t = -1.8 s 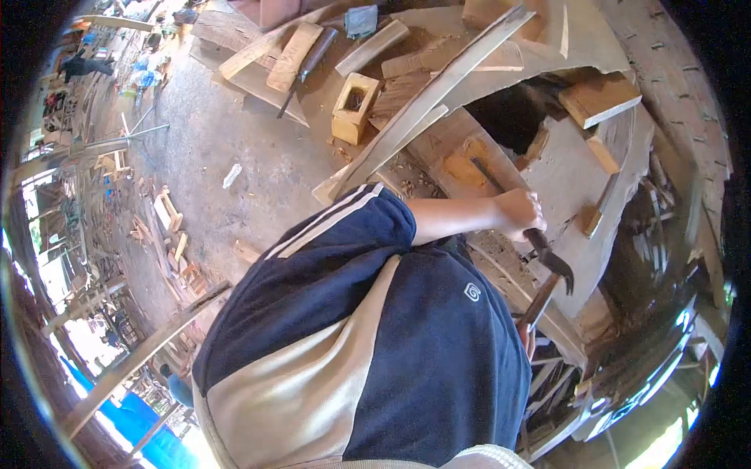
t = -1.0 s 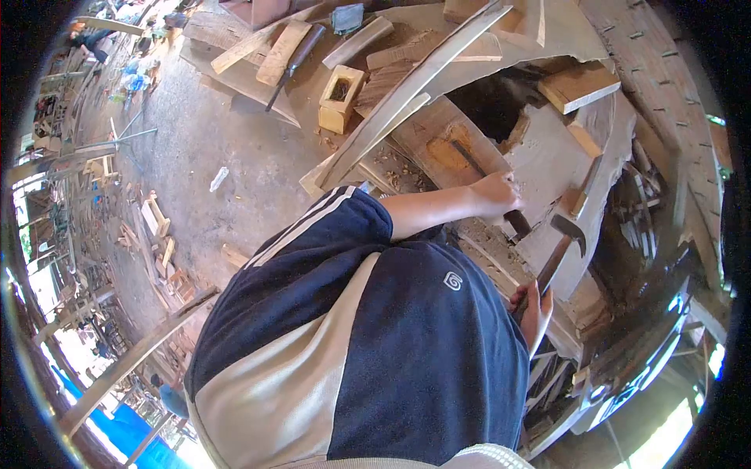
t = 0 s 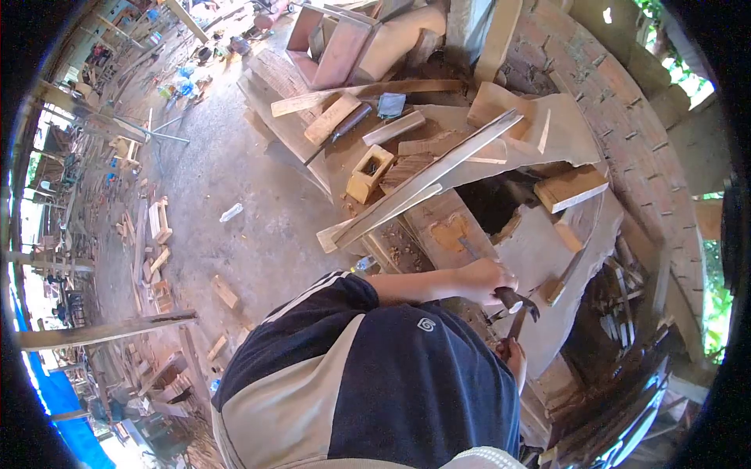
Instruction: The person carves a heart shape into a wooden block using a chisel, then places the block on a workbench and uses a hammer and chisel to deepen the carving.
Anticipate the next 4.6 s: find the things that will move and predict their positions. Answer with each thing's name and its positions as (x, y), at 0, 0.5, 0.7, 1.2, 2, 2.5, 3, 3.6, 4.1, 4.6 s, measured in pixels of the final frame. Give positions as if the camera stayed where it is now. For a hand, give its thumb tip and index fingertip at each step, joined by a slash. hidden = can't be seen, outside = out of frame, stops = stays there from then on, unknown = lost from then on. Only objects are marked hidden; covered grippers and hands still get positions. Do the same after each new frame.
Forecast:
claw hammer with wooden handle: (519, 320) (523, 320) (523, 320) (527, 316) (525, 317) (525, 316) (526, 312) (573, 313) (534, 324) (540, 331)
chisel with dark wooden handle: (490, 277) (492, 266) (496, 265) (496, 230) (481, 220) (474, 211) (472, 208) (504, 258) stops
left hand: (501, 302)/(509, 293) (506, 286)/(507, 271) (510, 282)/(513, 268) (509, 241)/(507, 231) (500, 226)/(496, 221) (493, 215)/(486, 215) (489, 211)/(483, 212) (522, 277)/(522, 265) (518, 286)/(521, 270) (519, 284)/(524, 270)
right hand: (514, 336)/(505, 341) (525, 335)/(515, 333) (525, 335)/(518, 334) (528, 334)/(520, 332) (525, 334)/(517, 332) (526, 331)/(518, 329) (529, 327)/(519, 327) (553, 343)/(549, 340) (519, 357)/(531, 348) (528, 360)/(529, 356)

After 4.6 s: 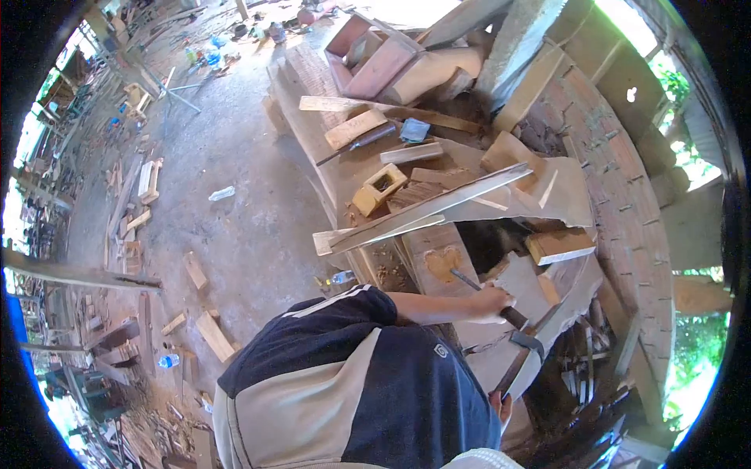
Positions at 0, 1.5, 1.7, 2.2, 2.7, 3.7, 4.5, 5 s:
claw hammer with wooden handle: (514, 367) (526, 388) (518, 375) (507, 376) (511, 387) (500, 381) (510, 369) (525, 377)
chisel with dark wooden handle: (489, 299) (485, 311) (483, 310) (476, 311) (479, 307) (476, 305) (478, 302) (484, 299)
left hand: (500, 322)/(506, 310) (497, 338)/(505, 331) (496, 336)/(503, 328) (484, 341)/(492, 334) (488, 336)/(494, 329) (486, 334)/(492, 328) (489, 328)/(496, 323) (499, 322)/(500, 318)
right hand: (500, 393)/(500, 390) (502, 407)/(500, 409) (498, 400)/(496, 401) (485, 403)/(485, 400) (487, 407)/(485, 406) (482, 404)/(478, 405) (494, 395)/(492, 395) (500, 399)/(497, 401)

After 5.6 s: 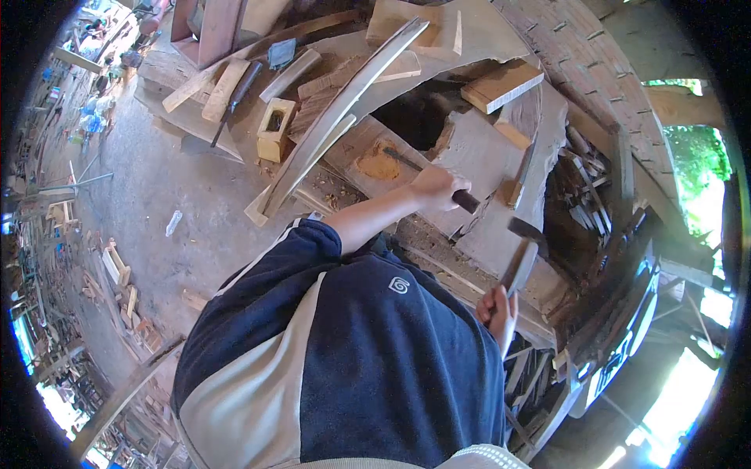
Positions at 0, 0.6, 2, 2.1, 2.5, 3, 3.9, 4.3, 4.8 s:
claw hammer with wooden handle: (520, 261) (490, 238) (524, 262) (518, 257) (504, 244) (467, 235) (500, 241) (492, 236) (478, 225)
right hand: (500, 285)/(496, 290) (477, 269)/(476, 275) (506, 287)/(502, 294) (499, 287)/(497, 291) (489, 277)/(486, 283) (469, 273)/(469, 276) (486, 274)/(487, 275) (480, 268)/(481, 273) (473, 262)/(475, 265)

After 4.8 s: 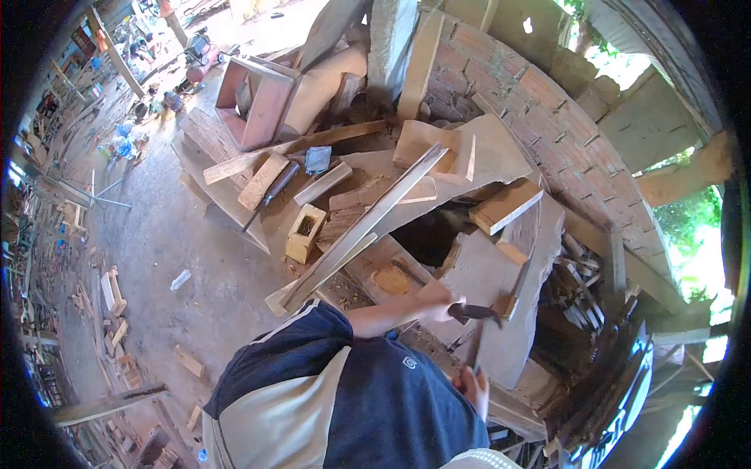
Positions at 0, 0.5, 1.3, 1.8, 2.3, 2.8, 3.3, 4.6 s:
claw hammer with wooden handle: (474, 338) (494, 347) (487, 344) (501, 347) (503, 347) (512, 367) (536, 385) (508, 373)
chisel with dark wooden handle: (429, 290) (434, 287) (433, 288) (435, 287) (435, 286) (440, 298) (446, 312) (441, 312)
left hand: (454, 312)/(458, 305) (456, 309)/(461, 302) (457, 308)/(461, 301) (460, 305)/(462, 299) (460, 305)/(462, 298) (462, 318)/(468, 310) (474, 324)/(474, 315) (468, 327)/(468, 320)
right hand: (467, 368)/(469, 370) (481, 372)/(481, 376) (477, 371)/(477, 375) (486, 374)/(485, 376) (483, 369)/(483, 374) (495, 385)/(493, 389) (513, 405)/(509, 404) (484, 391)/(481, 392)

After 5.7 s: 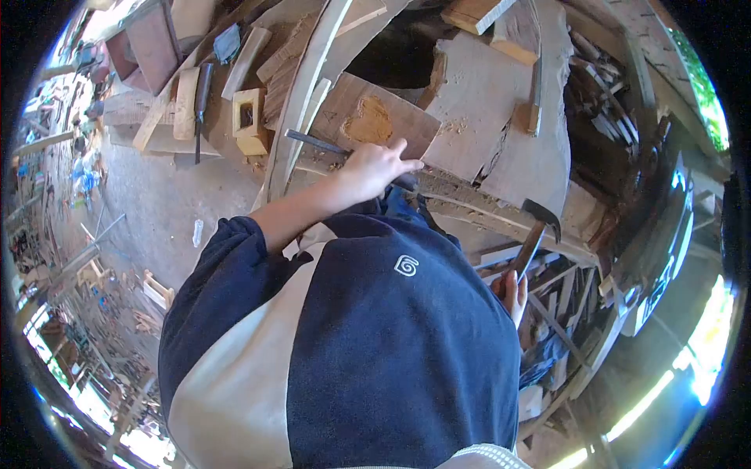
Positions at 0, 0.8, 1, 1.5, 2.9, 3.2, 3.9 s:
claw hammer with wooden handle: (530, 244) (491, 234) (491, 231) (491, 215) (568, 224) (570, 209) (571, 177)
chisel with dark wooden handle: (352, 157) (362, 155) (363, 156) (371, 158) (454, 129) (454, 122) (448, 122)
wooden block with carved heart: (374, 123) (384, 110) stops
left hand: (390, 189)/(420, 164) (414, 158)/(423, 130) (413, 157)/(421, 129) (412, 158)/(413, 134) (495, 147)/(491, 134) (496, 129)/(496, 120) (487, 123)/(488, 114)
right hand: (515, 270)/(511, 273) (479, 263)/(474, 264) (480, 262)/(477, 263) (481, 247)/(479, 252) (530, 227)/(523, 230) unknown

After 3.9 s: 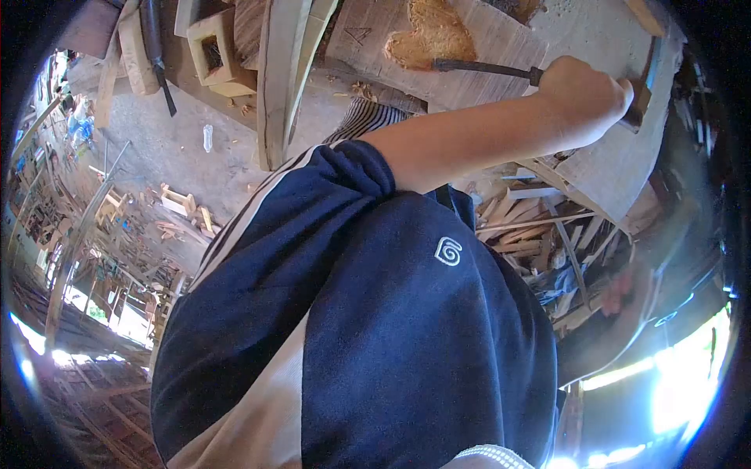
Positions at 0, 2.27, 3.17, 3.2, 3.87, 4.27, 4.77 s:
claw hammer with wooden handle: (663, 252) (627, 201) (636, 273) (634, 280) (629, 264) (626, 239) (584, 205)
chisel with dark wooden handle: (542, 77) (501, 69) (495, 78) (495, 78) (479, 65) (448, 121) (406, 111)
left hand: (601, 110)/(605, 96) (572, 106)/(577, 94) (559, 116)/(561, 107) (558, 113)/(560, 105) (552, 100)/(553, 93) (539, 128)/(534, 109) (420, 122)/(372, 54)
right hand: (609, 250)/(599, 246) (597, 253)/(589, 247) (561, 238)/(556, 238) (561, 237)/(556, 236) (584, 251)/(577, 253) (590, 259)/(583, 257) (563, 233)/(555, 242)

